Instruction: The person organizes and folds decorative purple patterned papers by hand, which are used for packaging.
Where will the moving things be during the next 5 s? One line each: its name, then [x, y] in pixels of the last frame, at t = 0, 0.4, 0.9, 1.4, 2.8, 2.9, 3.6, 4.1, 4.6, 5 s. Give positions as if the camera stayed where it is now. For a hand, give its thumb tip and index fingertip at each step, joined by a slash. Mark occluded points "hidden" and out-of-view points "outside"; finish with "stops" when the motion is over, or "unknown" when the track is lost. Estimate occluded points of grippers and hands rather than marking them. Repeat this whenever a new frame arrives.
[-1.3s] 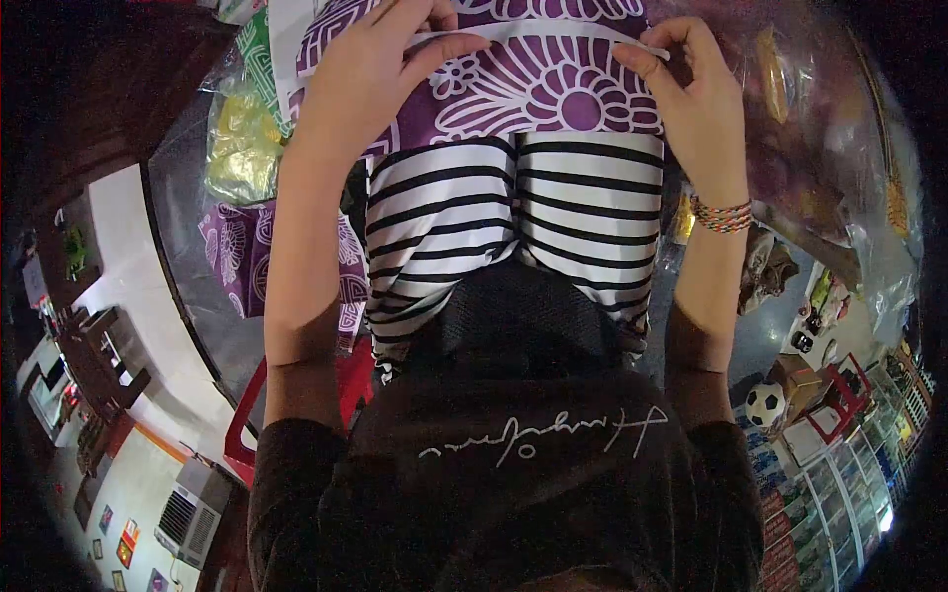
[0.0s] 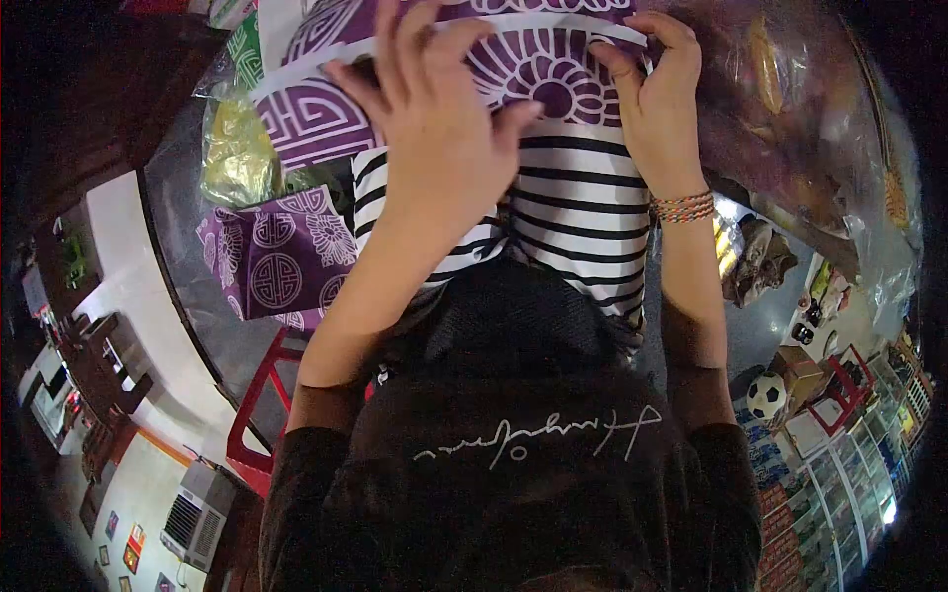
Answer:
purple floral patterned paper with white folded edge: [467, 67] [457, 69] [460, 64] [446, 62] [480, 43] [489, 42] [487, 51] [454, 42] [468, 47] [602, 4]
left hand: [534, 104]/[482, 16] [465, 111]/[355, 59] [361, 126]/[293, 104] [309, 142]/[290, 119] [448, 131]/[481, 54] [443, 135]/[477, 53] [513, 153]/[512, 126] [460, 118]/[464, 99] [525, 150]/[525, 156] [341, 100]/[327, 115]
right hand: [608, 52]/[635, 20] [595, 50]/[633, 23] [600, 50]/[640, 21] [600, 50]/[639, 22] [547, 166]/[528, 143] [562, 160]/[541, 128] [587, 141]/[595, 144] [796, 143]/[806, 137] [636, 133]/[624, 111] [793, 124]/[805, 133]

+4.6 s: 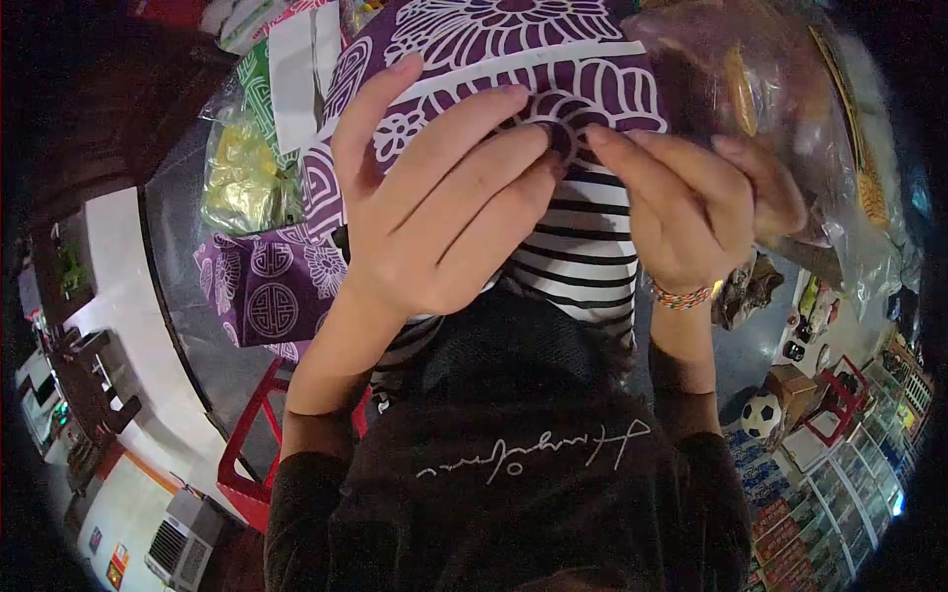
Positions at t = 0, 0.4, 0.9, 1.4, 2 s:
purple floral patterned paper with white folded edge: [481, 86] [591, 46] [532, 62] [576, 68] [561, 65]
left hand: [528, 176]/[529, 179] [362, 128]/[349, 140] [495, 100]/[533, 60] [276, 62]/[301, 25] [416, 41]/[381, 33]
right hand: [621, 159]/[611, 139] [761, 140]/[771, 146] [667, 181]/[666, 164] [704, 182]/[705, 175] [663, 195]/[666, 187]

